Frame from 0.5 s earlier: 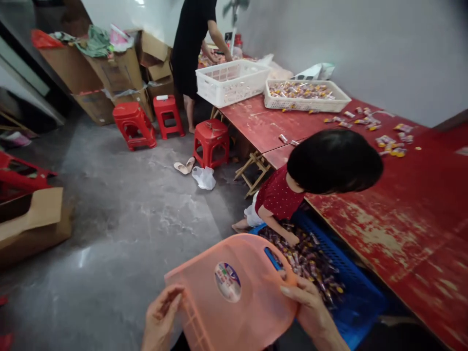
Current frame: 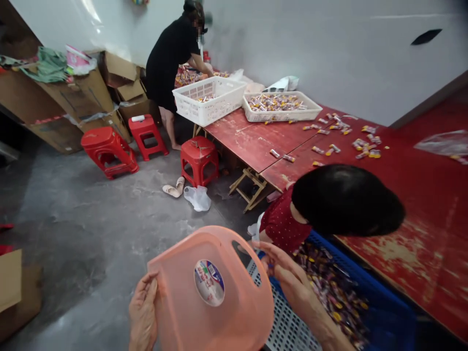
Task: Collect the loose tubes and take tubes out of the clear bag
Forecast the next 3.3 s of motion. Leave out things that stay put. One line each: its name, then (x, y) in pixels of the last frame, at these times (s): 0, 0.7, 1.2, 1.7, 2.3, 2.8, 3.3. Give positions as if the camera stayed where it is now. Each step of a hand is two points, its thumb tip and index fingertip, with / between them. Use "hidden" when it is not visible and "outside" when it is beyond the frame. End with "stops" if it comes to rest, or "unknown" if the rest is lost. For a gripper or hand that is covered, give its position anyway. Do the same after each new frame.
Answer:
orange plastic scoop: (212, 291) (198, 165) (240, 140) (245, 138) stops
left hand: (156, 279)/(153, 276) (183, 163)/(177, 166) (246, 130)/(247, 130) (272, 117)/(267, 120) (283, 121)/(281, 117) stops
right hand: (274, 267)/(257, 247) (214, 160)/(213, 166) (253, 142)/(253, 144) (296, 161)/(298, 161) (337, 123)/(344, 125) unknown

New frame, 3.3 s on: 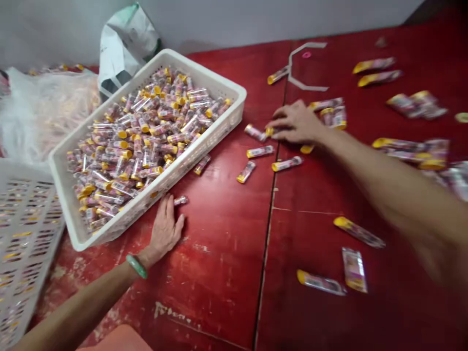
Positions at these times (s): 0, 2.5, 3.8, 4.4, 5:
yellow-capped tube: hidden outside outside (413, 125) hidden
yellow-capped tube: hidden (353, 153) (353, 153) (353, 153) (319, 182)
bunch of yellow-capped tubes: hidden (401, 319) (350, 280) (330, 273) (330, 273)
right hand: (267, 133)/(274, 125) outside unknown

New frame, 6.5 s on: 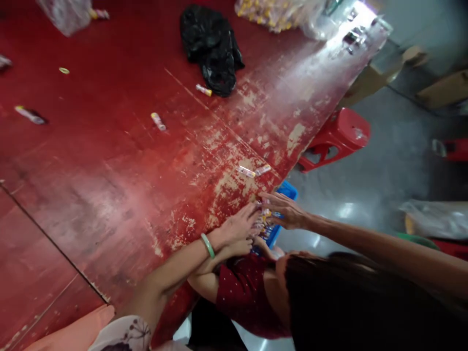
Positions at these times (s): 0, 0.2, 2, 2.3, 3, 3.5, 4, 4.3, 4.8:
orange plastic scoop: (77, 331) (77, 331) (26, 244) (46, 64) outside (82, 31) outside outside outside
yellow-capped tube: outside outside outside outside outside outside outside (36, 107) (98, 159)
yellow-capped tube: outside outside outside outside outside outside outside outside (109, 162)
yellow-capped tube: (99, 15) (99, 15) (99, 15) (99, 15) (99, 15) (94, 69) (84, 154) (118, 190) hidden
yellow-capped tube: (30, 115) (30, 115) (30, 115) (30, 115) (30, 115) (30, 115) (30, 115) (30, 115) (49, 172)
left hand: (259, 228)/(260, 207) (253, 219)/(256, 202) unknown
right hand: (264, 212)/(257, 202) (260, 176)/(257, 168) outside (37, 102)/(50, 109) (94, 17)/(108, 14) (89, 50)/(89, 45) outside outside outside

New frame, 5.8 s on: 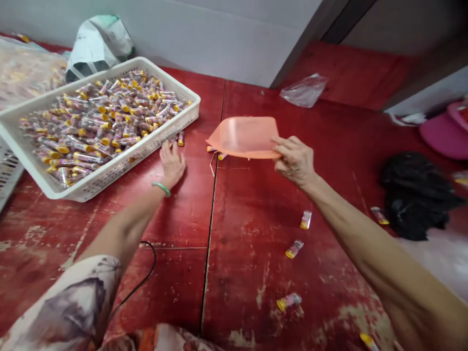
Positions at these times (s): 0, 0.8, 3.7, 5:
orange plastic scoop: (245, 137) (274, 135) (282, 137) (282, 137)
bent white strip: (213, 164) (236, 167) hidden hidden
yellow-capped tube: (212, 148) (219, 159) hidden hidden
yellow-capped tube: (222, 156) (264, 175) hidden hidden
yellow-capped tube: (181, 138) (180, 161) hidden hidden
left hand: (183, 156)/(175, 144) (182, 168)/(182, 160) (317, 217)/(314, 208) (279, 176)/(280, 156)
right hand: (276, 158)/(272, 158) (275, 157)/(274, 148) unknown

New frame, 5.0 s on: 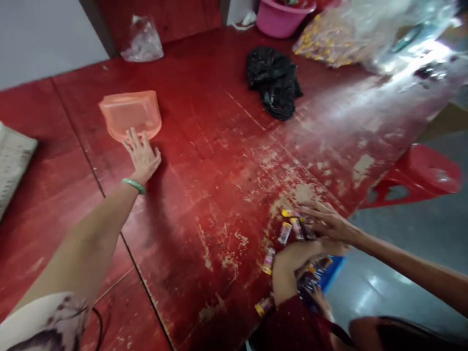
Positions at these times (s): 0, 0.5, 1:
orange plastic scoop: (132, 115) (119, 152) (104, 200)
right hand: (305, 221)/(292, 209) (320, 234)/(305, 224) (304, 233)/(289, 217)

